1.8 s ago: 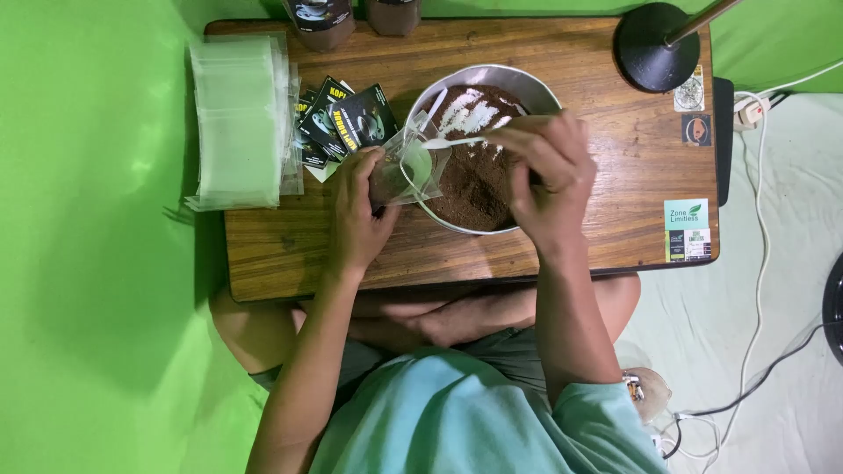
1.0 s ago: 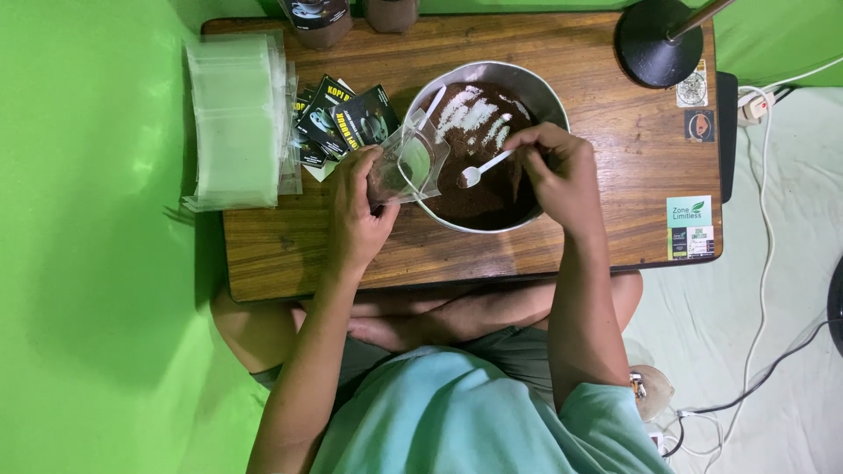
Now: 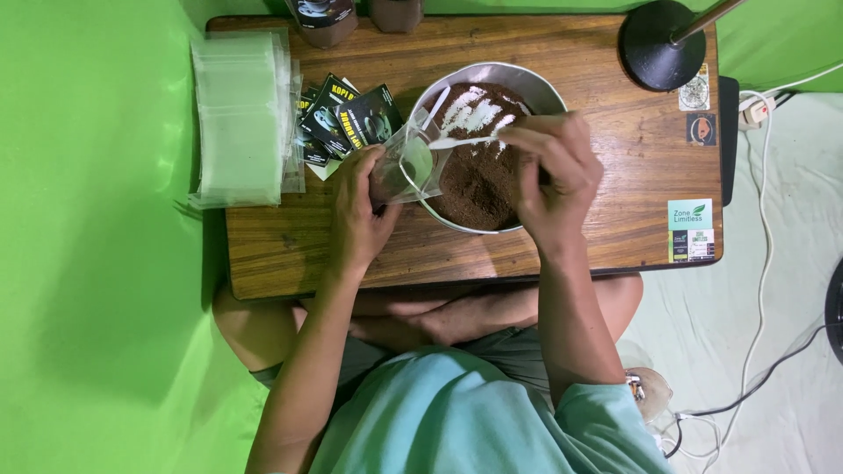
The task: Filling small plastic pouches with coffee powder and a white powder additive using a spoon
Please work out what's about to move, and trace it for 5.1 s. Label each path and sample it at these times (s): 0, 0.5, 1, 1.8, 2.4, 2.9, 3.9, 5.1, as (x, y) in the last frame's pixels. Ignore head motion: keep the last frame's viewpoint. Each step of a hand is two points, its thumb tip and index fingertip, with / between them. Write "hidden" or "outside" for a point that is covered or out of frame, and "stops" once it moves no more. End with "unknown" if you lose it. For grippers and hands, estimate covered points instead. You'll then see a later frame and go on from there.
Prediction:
clear coffee pouch with black label: (404, 170) (369, 178) (370, 181) (368, 178) (372, 179) (367, 177) (373, 173) (373, 198)
white plastic spoon: (462, 141) (477, 156) (473, 164) (474, 165) (474, 168) (473, 165) (475, 136) (364, 200)
left hand: (403, 186)/(385, 152) (408, 188)/(381, 158) (409, 201)/(376, 153) (386, 209)/(365, 168) (401, 208)/(379, 174) (402, 210)/(391, 188) (404, 209)/(391, 176) (407, 211)/(384, 178)
right hand: (534, 136)/(495, 137) (514, 151)/(497, 148) (508, 156)/(494, 158) (506, 155)/(496, 152) (505, 160)/(495, 154) (512, 159)/(493, 149) (519, 115)/(504, 114) (380, 186)/(355, 196)

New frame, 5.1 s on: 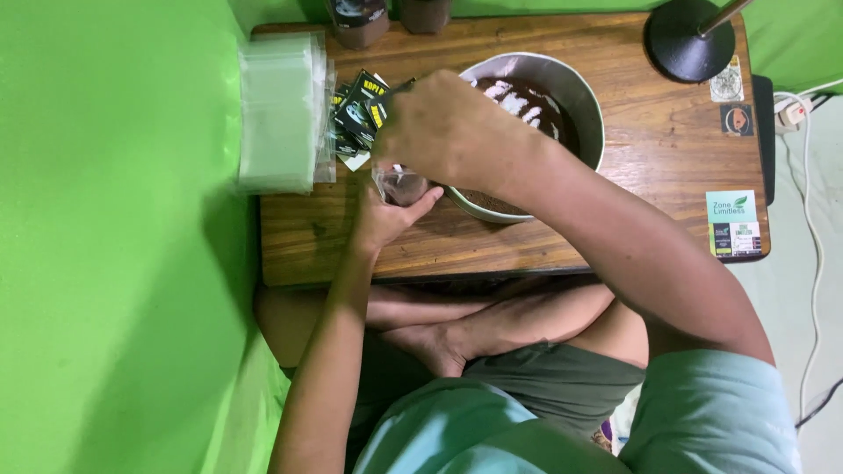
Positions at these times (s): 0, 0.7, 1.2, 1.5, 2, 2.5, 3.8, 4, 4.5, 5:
white plastic spoon: (398, 167) (397, 159) (389, 167) (402, 171) (396, 158) hidden hidden (400, 164) (468, 151) (517, 141)
right hand: (414, 150)/(388, 164) (411, 122)/(395, 136) (404, 132)/(382, 139) (404, 136)/(397, 152) (421, 90)/(431, 121) (408, 125)/(387, 133) (423, 148)/(413, 155) (409, 124)/(403, 138) (407, 118)/(402, 133) (551, 138)/(544, 128)

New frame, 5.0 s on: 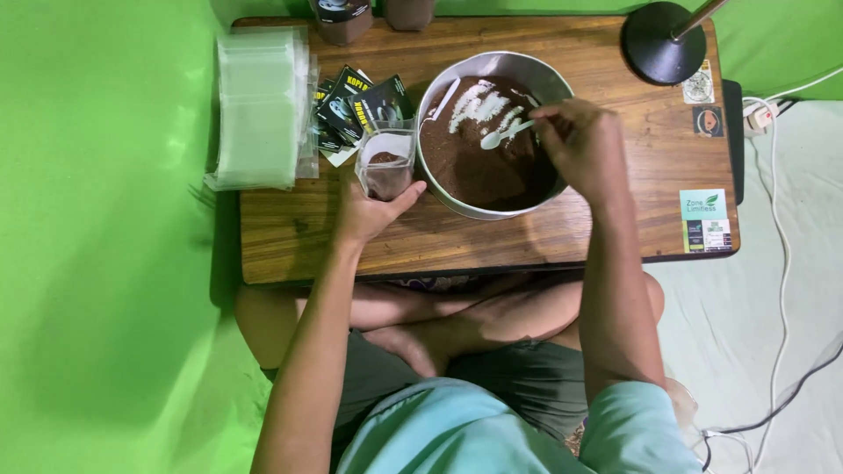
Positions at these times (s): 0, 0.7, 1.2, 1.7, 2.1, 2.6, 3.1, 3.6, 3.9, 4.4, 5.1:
clear coffee pouch with black label: (386, 162) (384, 163) (386, 160) (398, 152) (412, 152) (418, 147) (417, 159) stops
white plastic spoon: (507, 133) (500, 140) (429, 115) (502, 128) (496, 142) (487, 153) (515, 137) (495, 132) (478, 129) (487, 160) (490, 125)
left hand: (428, 186)/(404, 157) (427, 187)/(404, 159) (420, 189)/(402, 155) (409, 187)/(388, 119) (424, 181)/(398, 122) (430, 181)/(403, 116) (428, 187)/(404, 141) stops
right hand: (541, 130)/(533, 120) (532, 129)/(524, 121) (482, 109)/(465, 100) (549, 119)/(537, 115) (532, 136)/(520, 132) (519, 147)/(510, 146) (550, 129)/(540, 119) (546, 129)/(529, 117) (533, 138)/(513, 132) (516, 159)/(506, 155) (538, 126)/(526, 116)

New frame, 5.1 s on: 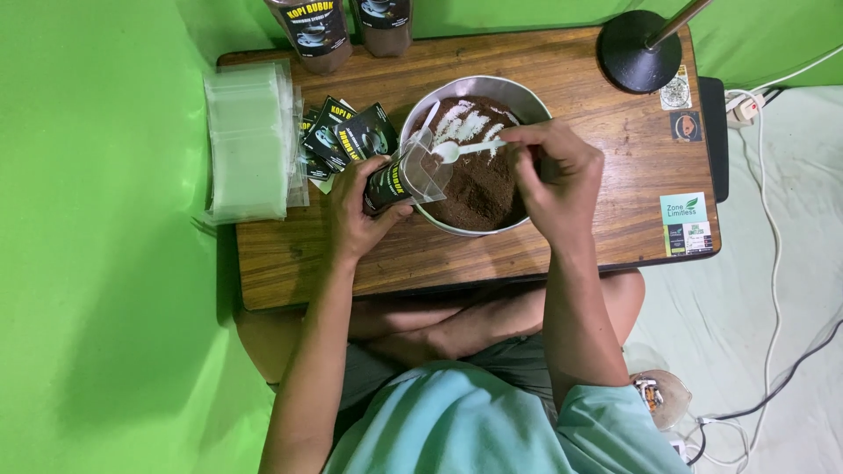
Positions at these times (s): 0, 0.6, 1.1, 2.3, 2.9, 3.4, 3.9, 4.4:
white plastic spoon: (469, 149) (470, 179) (501, 143) (485, 163) (474, 150) (490, 149) (493, 156) (457, 150)
right hand: (517, 146)/(502, 139) (495, 174)/(489, 172) (540, 138)/(531, 130) (521, 156)/(508, 153) (520, 147)/(505, 141) (529, 138)/(516, 135) (532, 146)/(518, 143) (512, 143)/(491, 140)

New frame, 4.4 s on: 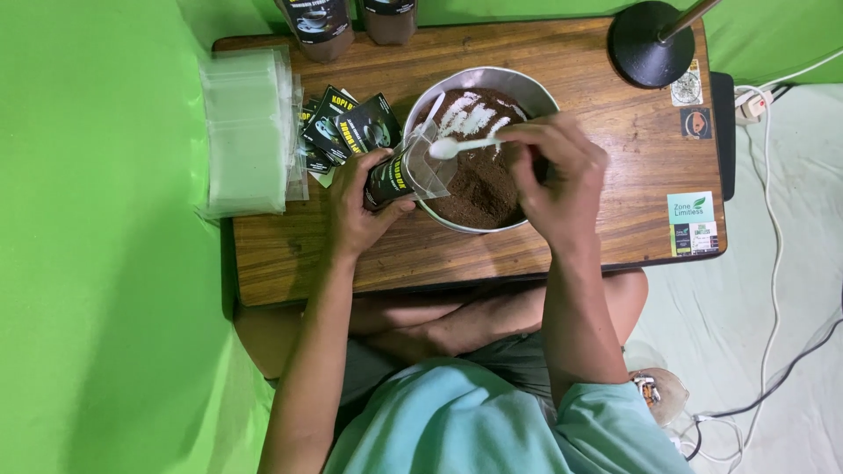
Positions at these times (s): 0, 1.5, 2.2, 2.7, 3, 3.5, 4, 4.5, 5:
white plastic spoon: (464, 145) (464, 145) (482, 166) (479, 141) (455, 151) (469, 184) (509, 144) (481, 165) (490, 135)
right hand: (520, 139)/(499, 136) (520, 142)/(502, 141) (516, 155)/(502, 157) (534, 135)/(514, 129) (515, 144)/(493, 144) (493, 175)/(482, 176) (562, 131)/(541, 126) (510, 153)/(498, 152) (539, 122)/(524, 114)

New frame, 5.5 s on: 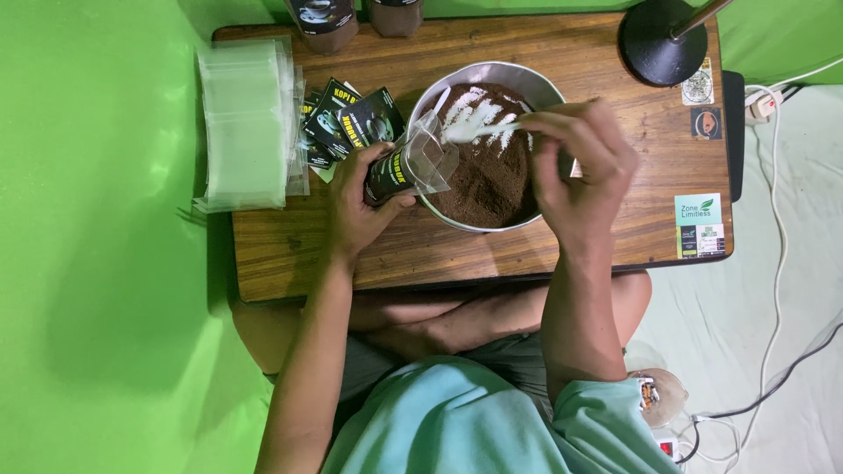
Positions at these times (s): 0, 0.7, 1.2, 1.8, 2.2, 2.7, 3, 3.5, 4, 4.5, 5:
clear coffee pouch with black label: (406, 167) (351, 176) (349, 172) (389, 166) (409, 172) (409, 179) (411, 178) (362, 163) (340, 183) (386, 163) (406, 170)
white plastic spoon: (481, 130) (504, 128) (490, 141) (481, 182) (497, 161) (478, 153) (490, 146) (482, 167) (479, 168) (478, 164) (501, 151)
left hand: (419, 193)/(392, 147) (402, 187)/(375, 149) (392, 189)/(367, 153) (398, 177)/(379, 143) (401, 189)/(388, 150) (405, 193)/(392, 168) (407, 192)/(392, 165) (377, 193)/(381, 169) (321, 211)/(359, 161) (407, 188)/(383, 140) (402, 186)/(386, 144)
right hand: (554, 127)/(523, 125) (556, 126)/(537, 123) (533, 146)/(519, 140) (502, 175)/(495, 175) (536, 148)/(519, 142) (533, 143)/(511, 136) (559, 148)/(532, 141) (518, 160)/(501, 160) (515, 161)/(499, 159) (504, 160)/(492, 156) (545, 141)/(526, 135)

